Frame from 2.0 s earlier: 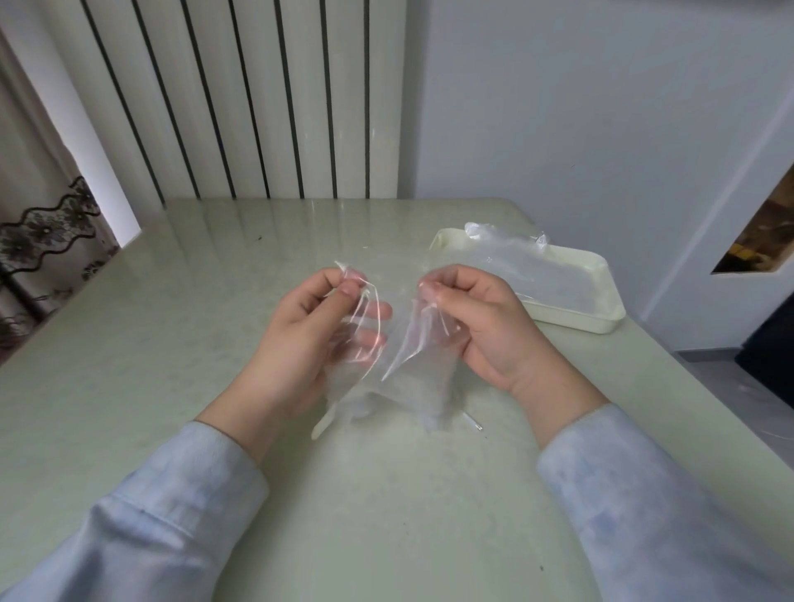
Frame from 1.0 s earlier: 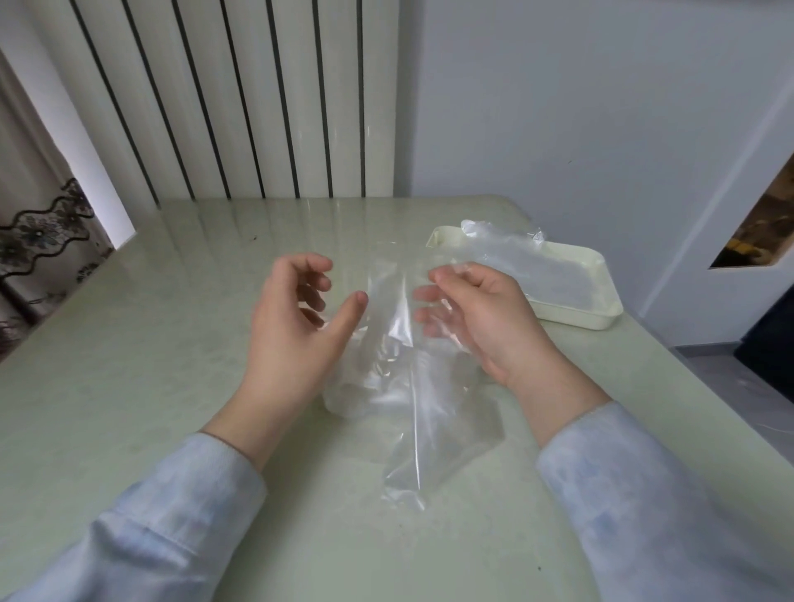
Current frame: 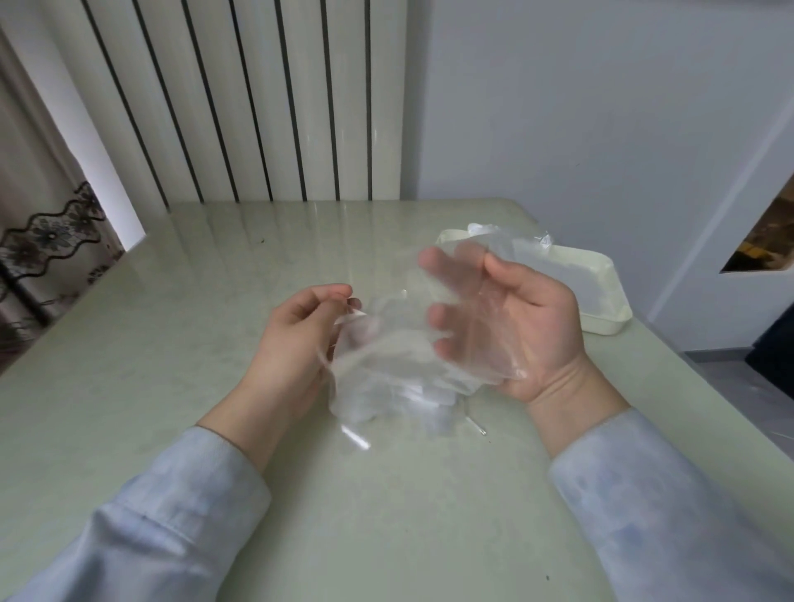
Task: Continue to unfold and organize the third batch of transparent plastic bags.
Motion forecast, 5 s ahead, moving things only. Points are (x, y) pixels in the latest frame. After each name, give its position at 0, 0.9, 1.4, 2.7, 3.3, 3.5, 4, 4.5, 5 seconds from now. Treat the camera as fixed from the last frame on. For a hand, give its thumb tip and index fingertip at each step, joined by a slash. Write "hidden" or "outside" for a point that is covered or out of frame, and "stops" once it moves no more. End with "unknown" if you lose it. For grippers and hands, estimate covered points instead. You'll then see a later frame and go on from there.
transparent plastic glove: (428, 329) (390, 359) (394, 358) (407, 294) (452, 300) (494, 346) (445, 436) (441, 428) (431, 423)
left hand: (345, 303)/(354, 295) (352, 313)/(355, 252) (367, 297)/(342, 252) (357, 275)/(365, 255) (332, 353)/(335, 318) (314, 357)/(315, 334) (338, 391)/(359, 373) (403, 376)/(405, 379) (393, 356)/(403, 349)
right hand: (454, 269)/(438, 264) (401, 305)/(408, 307) (405, 305)/(418, 287) (442, 216)/(435, 233) (519, 196)/(494, 196) (547, 215)/(521, 191) (461, 361)/(440, 344) (474, 327)/(455, 323) (455, 321)/(438, 322)

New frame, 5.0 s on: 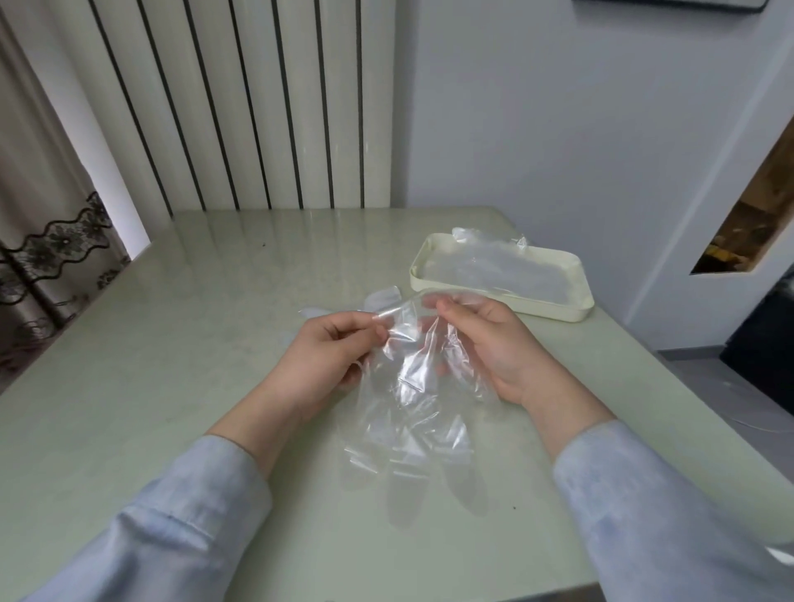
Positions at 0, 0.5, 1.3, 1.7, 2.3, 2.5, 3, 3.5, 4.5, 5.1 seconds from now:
transparent plastic glove: (418, 391) (432, 398) (451, 385) (456, 382) (452, 375) (449, 381) (443, 371) (501, 336) (475, 382) (477, 382)
transparent plastic glove: hidden (372, 332) (377, 340) (379, 313) (424, 368) hidden hidden hidden hidden hidden
transparent plastic glove: hidden hidden hidden hidden hidden hidden hidden (399, 346) (384, 359) (391, 372)
left hand: (385, 336)/(394, 330) (385, 366)/(376, 374) (351, 290)/(362, 291) (357, 257)/(366, 278) (418, 319)/(422, 330) (418, 325)/(423, 336) (369, 328)/(396, 315) (394, 365)/(385, 365) (386, 309)/(384, 286) (396, 327)/(395, 311)
right hand: (437, 305)/(423, 306) (439, 313)/(431, 315) (473, 303)/(463, 300) (461, 307)/(449, 302) (455, 316)/(449, 314) (467, 280)/(438, 305) (464, 303)/(455, 289) (506, 285)/(501, 269) (470, 325)/(458, 314) (459, 323)/(449, 313)

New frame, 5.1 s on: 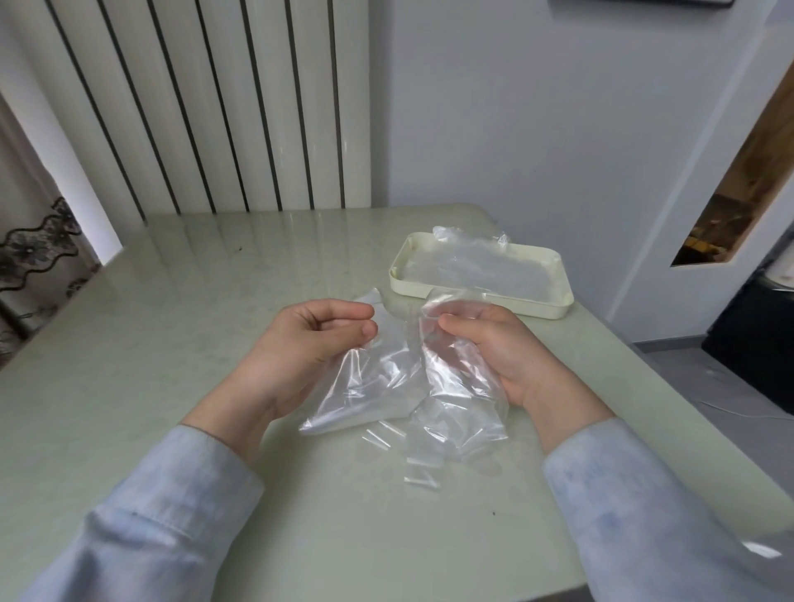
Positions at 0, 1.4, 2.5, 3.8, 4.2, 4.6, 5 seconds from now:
transparent plastic glove: (457, 385) (456, 383) (461, 371) (473, 345) (480, 323) (474, 338) (472, 332)
transparent plastic glove: (366, 379) (373, 404) (388, 435) (342, 404) (329, 419) (357, 449) (360, 441)
left hand: (369, 333)/(369, 315) (403, 346)/(347, 379) (399, 447)/(376, 439) (341, 275)/(345, 259) (403, 304)/(414, 304) (338, 280)/(349, 282) (397, 293)/(420, 294)
right hand: (437, 325)/(426, 315) (427, 333)/(417, 324) (449, 313)/(439, 316) (460, 258)/(445, 257) (495, 233)/(477, 225) (482, 254)/(467, 247) (489, 230)/(476, 235)

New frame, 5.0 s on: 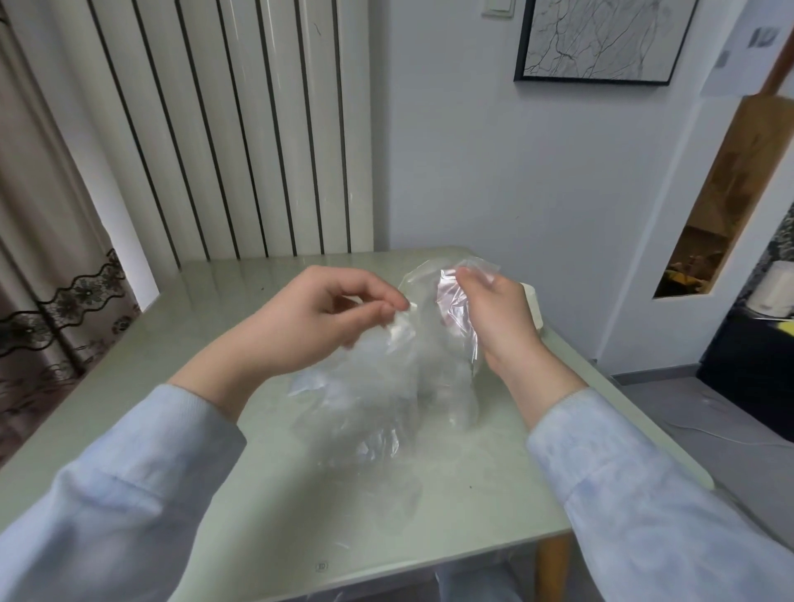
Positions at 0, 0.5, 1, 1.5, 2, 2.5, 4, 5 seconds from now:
transparent plastic glove: (449, 345) (420, 371) (410, 379) (448, 341) (447, 341) (451, 345) (443, 349) (421, 381)
transparent plastic glove: (366, 410) (374, 404) (382, 422) (379, 456) (386, 453) (381, 450) (375, 399) hidden
left hand: (389, 311)/(403, 311) (399, 302)/(410, 284) (399, 293)/(398, 269) (389, 421)/(380, 388) (366, 409)/(365, 412) (370, 425)/(361, 431) (369, 359)/(354, 361) (400, 342)/(416, 300)
right hand: (459, 269)/(449, 273) (409, 298)/(389, 299) (399, 328)/(386, 312) (443, 300)/(441, 287) (440, 305)/(439, 296) (444, 309)/(446, 302) (435, 310)/(438, 302) (389, 319)/(388, 312)

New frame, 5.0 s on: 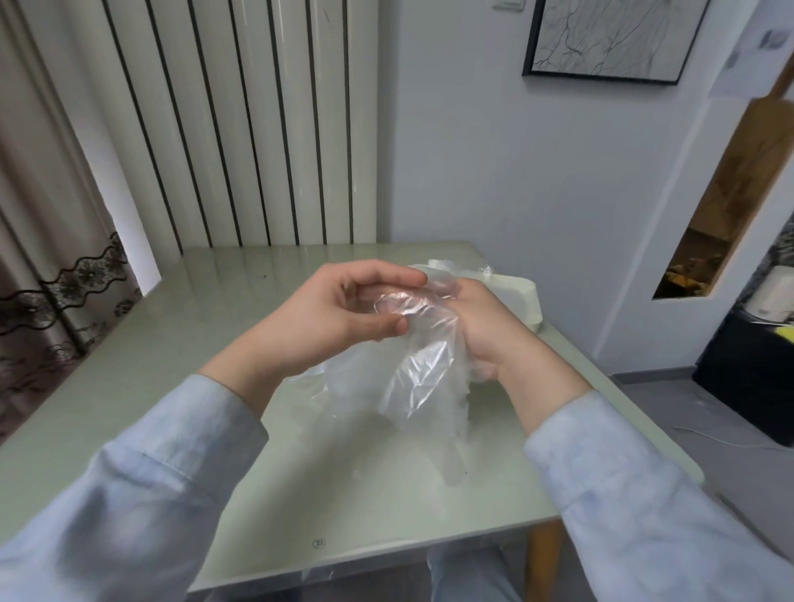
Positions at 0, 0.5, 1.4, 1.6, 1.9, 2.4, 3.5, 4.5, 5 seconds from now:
transparent plastic glove: (422, 366) (407, 376) (416, 387) (413, 389) (413, 389) (421, 388) (413, 389) (415, 391) (412, 405)
left hand: (402, 327)/(420, 285) (398, 307)/(405, 286) (392, 309)/(388, 299) (396, 306)/(399, 297) (383, 297)/(391, 285) (397, 338)/(406, 332) (388, 361)/(412, 339) (409, 377)/(406, 340) (407, 370)/(394, 331)
right hand: (392, 305)/(391, 299) (402, 327)/(397, 322) (400, 328)/(391, 323) (401, 345)/(386, 330) (395, 354)/(391, 357) (415, 318)/(408, 314) (409, 332)/(401, 330) (406, 319)/(401, 322) (396, 388)/(378, 368)

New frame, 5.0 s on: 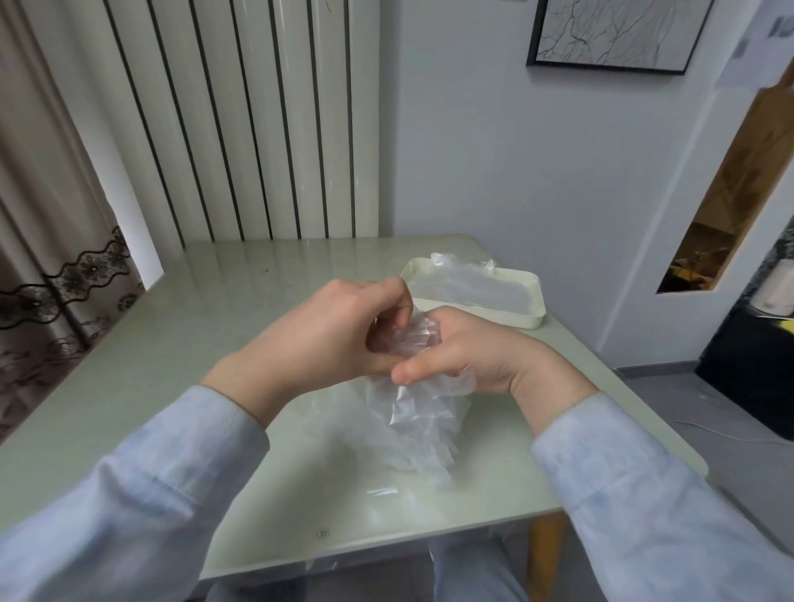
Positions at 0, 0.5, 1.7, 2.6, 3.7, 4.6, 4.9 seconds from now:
transparent plastic glove: (416, 397) (405, 377) (415, 367) (391, 345) (393, 349) (399, 355) (392, 357)
left hand: (410, 362)/(397, 323) (378, 334)/(374, 291) (399, 337)/(373, 274) (374, 310)/(382, 305) (368, 303)/(377, 308) (372, 320)/(381, 320) (371, 312)/(378, 321)
right hand: (399, 380)/(381, 360) (400, 352)/(390, 332) (409, 335)/(403, 316) (400, 324)/(396, 310) (396, 311)/(400, 309) (409, 281)/(404, 286) (399, 294)/(398, 299)

